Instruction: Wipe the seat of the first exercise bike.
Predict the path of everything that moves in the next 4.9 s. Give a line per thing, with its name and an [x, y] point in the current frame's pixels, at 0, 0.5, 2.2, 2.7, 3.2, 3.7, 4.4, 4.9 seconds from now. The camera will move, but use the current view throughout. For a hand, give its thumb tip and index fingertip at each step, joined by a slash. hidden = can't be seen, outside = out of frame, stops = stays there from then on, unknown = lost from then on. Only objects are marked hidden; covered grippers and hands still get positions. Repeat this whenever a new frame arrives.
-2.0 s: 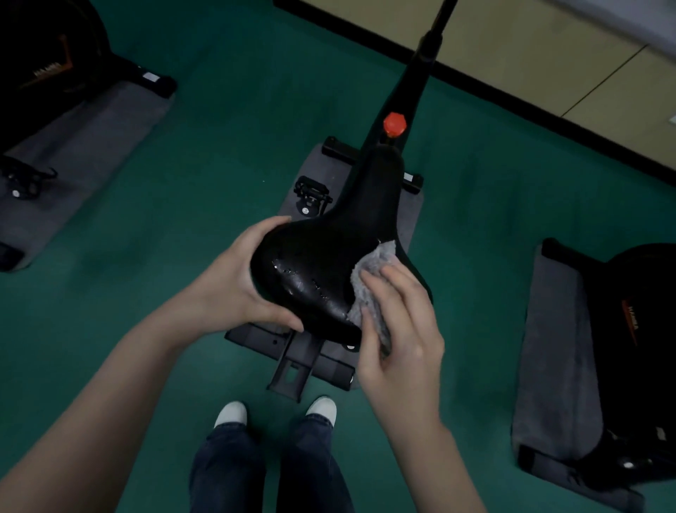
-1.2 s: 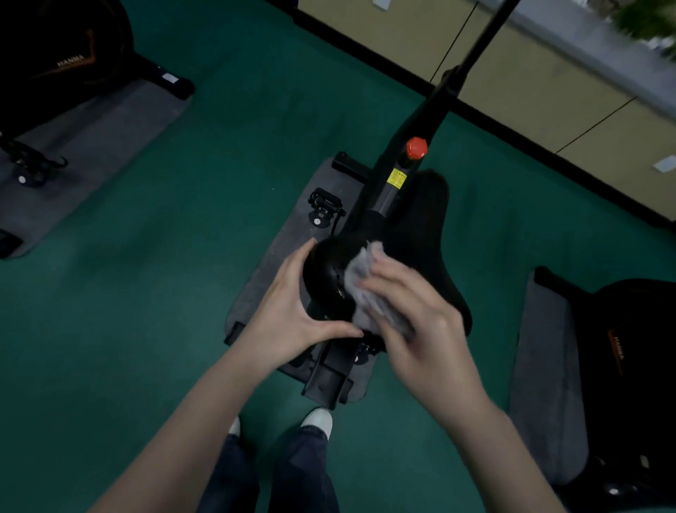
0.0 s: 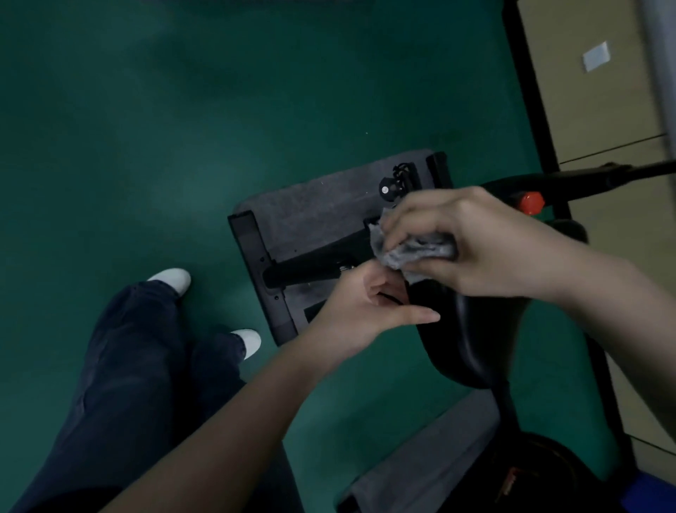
gray cleaning rag: [408, 248] [420, 204] hidden hidden [449, 387] [528, 332] [526, 278] [555, 412]
left hand: [432, 318]/[420, 282] [431, 318]/[422, 279] [422, 244]/[453, 204] [420, 228]/[445, 202] [429, 229]/[451, 203] [438, 262]/[452, 201] [449, 262]/[453, 203] [453, 261]/[472, 195]
right hand: [409, 267]/[385, 253] [403, 214]/[395, 205] unknown

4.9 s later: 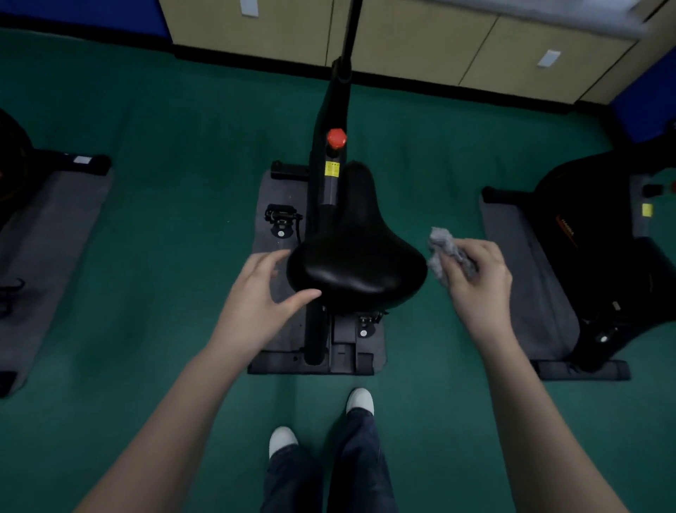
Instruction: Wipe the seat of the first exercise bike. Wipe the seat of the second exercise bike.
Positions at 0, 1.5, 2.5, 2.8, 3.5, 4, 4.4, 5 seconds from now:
gray cleaning rag: [447, 254] outside outside outside outside outside outside outside
left hand: [321, 291]/[292, 247] outside outside outside outside outside outside outside
right hand: [446, 255]/[447, 244] outside outside outside outside outside outside outside

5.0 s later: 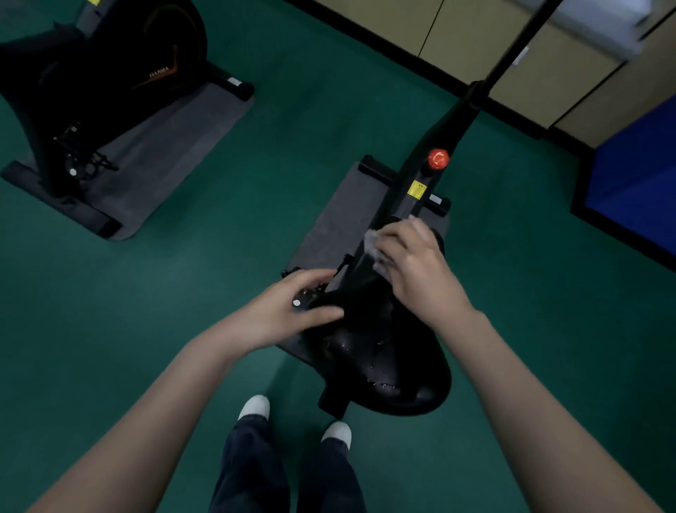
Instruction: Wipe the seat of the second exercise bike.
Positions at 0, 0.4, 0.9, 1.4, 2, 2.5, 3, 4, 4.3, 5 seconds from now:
gray cleaning rag: [377, 251] [397, 237] [451, 264] [422, 276] [442, 319] [446, 345] [454, 375] [416, 371] [435, 363] [370, 355]
left hand: [342, 315]/[341, 272] [368, 291]/[378, 281] [368, 288]/[379, 281] [363, 288]/[375, 285] [354, 299]/[368, 291] [344, 386]/[354, 288] [336, 387]/[354, 292] [339, 384]/[349, 287] [336, 397]/[343, 289] [340, 393]/[337, 290]
right hand: [384, 261]/[384, 252] [404, 243]/[399, 233] [451, 262]/[448, 261] [419, 291]/[422, 273] [441, 310]/[436, 300] [448, 340]/[434, 336] [452, 372]/[447, 355] [416, 395]/[418, 365] [435, 375]/[443, 348] [390, 373]/[367, 352]

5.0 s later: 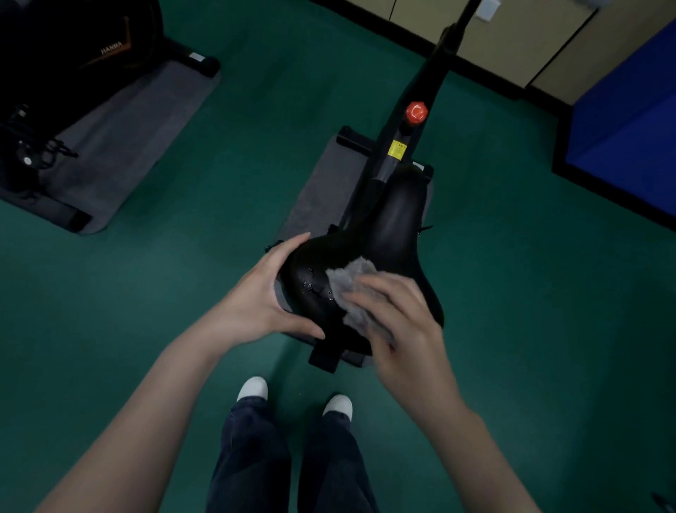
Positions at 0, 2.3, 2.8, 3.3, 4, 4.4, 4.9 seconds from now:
gray cleaning rag: [356, 295] hidden [359, 313] [281, 270] [274, 277] [317, 226] [334, 231]
left hand: [326, 337]/[315, 234] [313, 332]/[310, 233] [319, 342]/[287, 273] [359, 343]/[325, 305] [361, 339]/[318, 301] [361, 342]/[322, 301] [359, 356]/[277, 271]

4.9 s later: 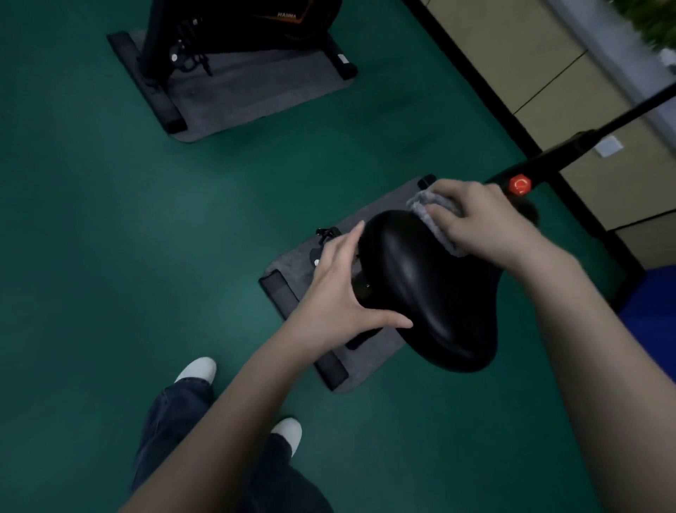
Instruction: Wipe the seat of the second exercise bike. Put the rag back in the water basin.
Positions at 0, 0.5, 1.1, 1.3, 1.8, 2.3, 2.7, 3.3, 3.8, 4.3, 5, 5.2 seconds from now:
gray cleaning rag: [435, 215] [476, 198] [517, 265] [518, 311] [518, 268] [557, 180] outside outside outside outside outside outside
left hand: [418, 326]/[368, 219] [402, 318]/[401, 204] [402, 317]/[400, 208] [412, 296]/[401, 204] [420, 204]/[419, 144] [418, 79]/[422, 30] [612, 219]/[592, 140] outside outside outside outside outside
right hand: [428, 204]/[418, 203] [473, 199]/[477, 191] [522, 263]/[528, 251] [527, 305]/[529, 294] [528, 247]/[523, 238] [569, 153]/[569, 129] outside outside outside outside outside outside

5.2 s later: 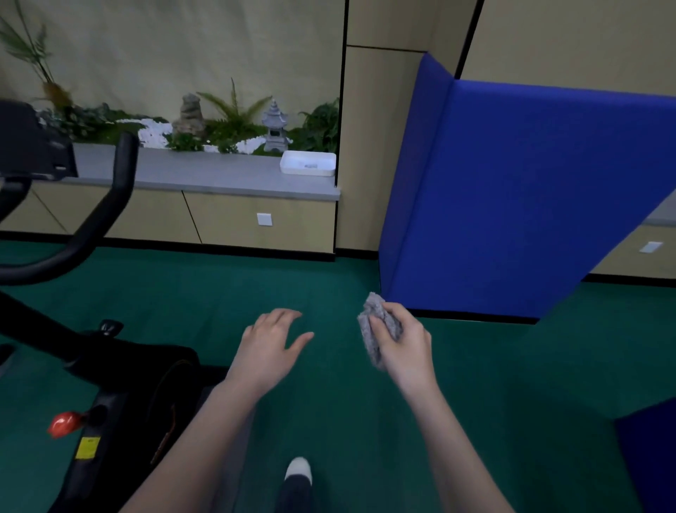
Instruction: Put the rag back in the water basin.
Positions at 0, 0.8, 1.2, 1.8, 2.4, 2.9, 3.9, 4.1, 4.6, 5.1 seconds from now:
gray cleaning rag: [376, 327] [327, 199] [327, 164] [326, 141] [297, 119] [291, 108] [284, 103] [285, 107] [294, 122] [306, 154]
left hand: [310, 330]/[300, 309] [285, 212]/[277, 206] [293, 176]/[282, 172] [297, 148]/[289, 146] [273, 122]/[267, 121] [276, 108]/[274, 111] [277, 96]/[282, 101] [278, 97]/[283, 101] [287, 115]/[288, 118] [300, 147]/[299, 151]
right hand: [373, 316]/[374, 306] [323, 191]/[325, 189] [322, 158]/[321, 156] [321, 134]/[321, 134] [294, 114]/[295, 113] [287, 103]/[289, 103] [289, 105]/[295, 103] [292, 105]/[297, 112] [300, 117]/[301, 119] [311, 149]/[314, 152]

